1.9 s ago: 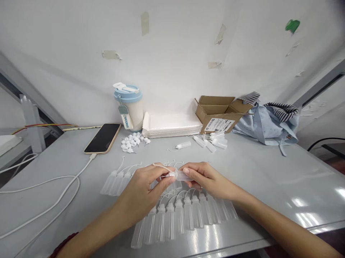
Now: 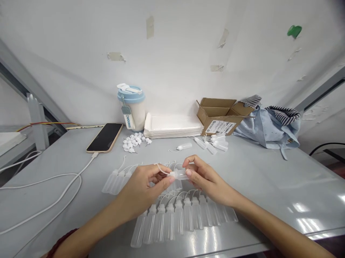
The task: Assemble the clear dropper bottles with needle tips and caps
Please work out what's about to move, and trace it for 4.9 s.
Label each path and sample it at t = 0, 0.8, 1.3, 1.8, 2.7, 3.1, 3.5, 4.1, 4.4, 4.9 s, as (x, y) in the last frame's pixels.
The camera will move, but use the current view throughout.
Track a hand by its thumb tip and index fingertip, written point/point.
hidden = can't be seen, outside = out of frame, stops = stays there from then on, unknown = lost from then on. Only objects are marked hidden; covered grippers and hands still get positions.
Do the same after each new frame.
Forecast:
clear dropper bottle: (181, 174) (182, 172) (183, 172) (182, 174) (190, 143) (184, 145) (184, 145) hidden hidden hidden
clear dropper bottle: (185, 146) (185, 146) (185, 146) (185, 146) (185, 146) (183, 152) (185, 154) (192, 150) (197, 147) (204, 148)
white needle-tip cap: (172, 175) (174, 174) (175, 174) (173, 175) (181, 144) (178, 146) (178, 146) hidden hidden hidden
left hand: (174, 176)/(174, 177) (172, 177)/(176, 179) (175, 174)/(174, 193) (174, 177)/(169, 196) (127, 145)/(130, 146) (128, 149)/(134, 147) (132, 151)/(136, 154) (132, 153)/(136, 157) (131, 153)/(136, 155) (130, 153)/(135, 153)
right hand: (186, 169)/(184, 170) (188, 165)/(192, 178) (188, 172)/(184, 173) (188, 174)/(181, 173) (196, 144)/(195, 140) (188, 151)/(187, 149) (189, 154)/(188, 152) (194, 151)/(196, 152) (197, 150)/(200, 151) (200, 148)/(201, 151)

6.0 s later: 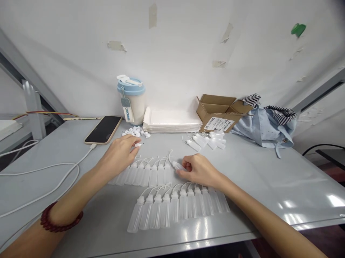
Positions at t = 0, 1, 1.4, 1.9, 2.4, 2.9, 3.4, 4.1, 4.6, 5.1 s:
clear dropper bottle: (178, 167) (180, 177) (180, 173) (178, 164) (177, 160) (176, 161) (177, 161) (179, 160) (178, 162) (178, 159)
white needle-tip cap: (138, 145) (173, 162) (172, 162) (169, 162) (166, 161) stops
left hand: (141, 146)/(141, 143) (174, 161)/(175, 157) (172, 162)/(172, 160) (171, 161)/(170, 161) (168, 157)/(167, 164) (169, 159)/(167, 157) (169, 157)/(168, 167) (169, 158)/(170, 162) (167, 166)/(172, 166) (168, 164)/(171, 164)
right hand: (179, 171)/(189, 173) (184, 181)/(184, 183) (177, 169)/(187, 179) (177, 162)/(175, 161) (181, 163)/(175, 157) (180, 163)/(173, 164) (183, 163)/(176, 161) (184, 160)/(178, 161) (185, 157)/(179, 164) (183, 162)/(179, 156)

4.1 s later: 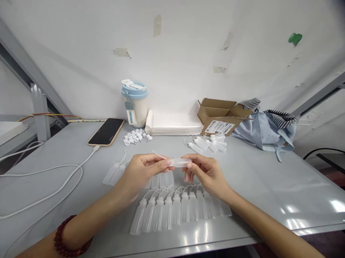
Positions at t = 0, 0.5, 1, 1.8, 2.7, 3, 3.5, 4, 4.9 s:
clear dropper bottle: (181, 163) (180, 164) (181, 161) (181, 166) (182, 167) (181, 168) (200, 142) (203, 145) (203, 145)
clear dropper bottle: (170, 179) (170, 179) (170, 179) (170, 179) (170, 179) (170, 179) (170, 179) (170, 179) (186, 155)
clear dropper bottle: hidden hidden hidden hidden hidden hidden (162, 179) (162, 179) (183, 170)
white needle-tip cap: (171, 163) (170, 165) (170, 162) (171, 167) (172, 169) (172, 170) (194, 137) (193, 145) hidden
left hand: (172, 160)/(173, 165) (170, 168)/(174, 168) (171, 167)/(173, 166) (171, 168)/(168, 182) (172, 169)/(164, 183) (171, 172)/(168, 180) (130, 141)/(136, 140) (127, 144)/(133, 142) (126, 145)/(131, 145)
right hand: (187, 163)/(180, 164) (188, 160)/(182, 166) (185, 165)/(182, 159) (186, 167)/(184, 172) (185, 165)/(184, 172) (184, 165)/(186, 175) (202, 142)/(203, 141) (183, 172)/(170, 169) (178, 179)/(177, 170)

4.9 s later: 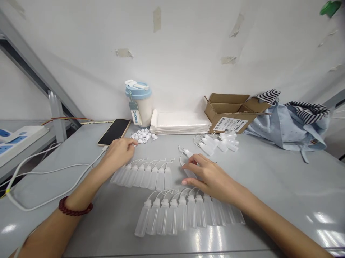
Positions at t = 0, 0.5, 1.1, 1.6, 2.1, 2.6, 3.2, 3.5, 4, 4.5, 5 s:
clear dropper bottle: (191, 156) (191, 156) (193, 150) (192, 146) stops
clear dropper bottle: (189, 171) (191, 170) (198, 159) (196, 158) (193, 160) (186, 172) stops
white needle-tip cap: hidden hidden (136, 138) (142, 142) (167, 157) (178, 166) (179, 169) (181, 171) (181, 173) stops
left hand: (132, 145)/(137, 145) (134, 146)/(133, 146) (139, 140)/(138, 134) (147, 143)/(146, 142) (170, 158)/(170, 156) (179, 168)/(178, 165) (180, 171)/(182, 169) (179, 173)/(182, 174) (180, 176)/(185, 175) (181, 175)/(183, 174) (181, 174)/(175, 192)
right hand: (183, 181)/(182, 171) (191, 170)/(189, 163) (198, 159)/(194, 156) (199, 159)/(189, 155) (193, 157)/(185, 155) (186, 170)/(180, 170) (189, 166)/(186, 166) (189, 167)/(186, 166) (190, 169)/(186, 168) (191, 171)/(186, 166) (190, 176)/(186, 173)

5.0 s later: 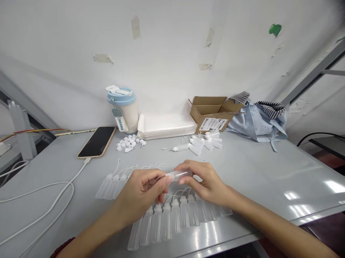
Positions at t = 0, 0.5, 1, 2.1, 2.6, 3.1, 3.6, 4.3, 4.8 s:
clear dropper bottle: (159, 184) (159, 184) (159, 184) (159, 184) (159, 184) (159, 185) (160, 185) (163, 178) (165, 175)
white needle-tip cap: (169, 177) (170, 178) (170, 186) hidden hidden hidden hidden hidden hidden
white needle-tip cap: hidden hidden hidden (127, 151) (126, 153) (127, 152) (134, 151) (140, 155) (157, 159)
left hand: (170, 178)/(166, 197) (163, 174)/(164, 190) (172, 187)/(164, 205) (128, 152)/(131, 150) (127, 155)/(128, 152) (130, 154)/(130, 150) (137, 153)/(134, 151) (144, 157)/(141, 151) (157, 158)/(156, 155)
right hand: (179, 179)/(175, 176) (182, 175)/(176, 171) (179, 177)/(175, 181) (186, 155)/(183, 157) (168, 173)/(169, 177) (159, 177)/(163, 175) (162, 176)/(170, 184) (162, 177)/(173, 185) (163, 173)/(162, 184)

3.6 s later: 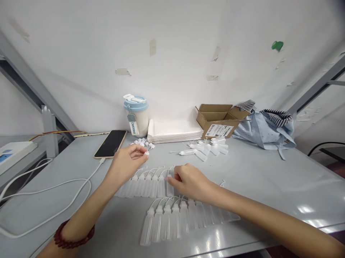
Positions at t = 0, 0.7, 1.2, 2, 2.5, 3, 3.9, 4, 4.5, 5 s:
clear dropper bottle: (170, 186) (173, 179) (177, 175) (179, 173) (180, 174) (184, 176) (181, 167) stops
white needle-tip cap: (147, 153) (152, 156) (169, 160) (173, 171) (174, 173) (177, 174) (173, 169) (171, 173) (170, 172) (173, 171)
left hand: (150, 155)/(147, 153) (156, 158)/(153, 153) (170, 160)/(168, 157) (175, 172)/(175, 171) (175, 173)/(176, 179) (176, 175)/(176, 180) (175, 171)/(172, 179) (175, 168)/(172, 183) (174, 170)/(173, 187) (172, 170)/(167, 186)
right hand: (171, 178)/(179, 185) (172, 178)/(183, 187) (175, 173)/(174, 183) (179, 167)/(179, 179) (179, 168)/(181, 181) (180, 164)/(189, 179) (183, 166)/(177, 170) (182, 168)/(176, 169) (181, 172)/(173, 167) (181, 170)/(176, 173)

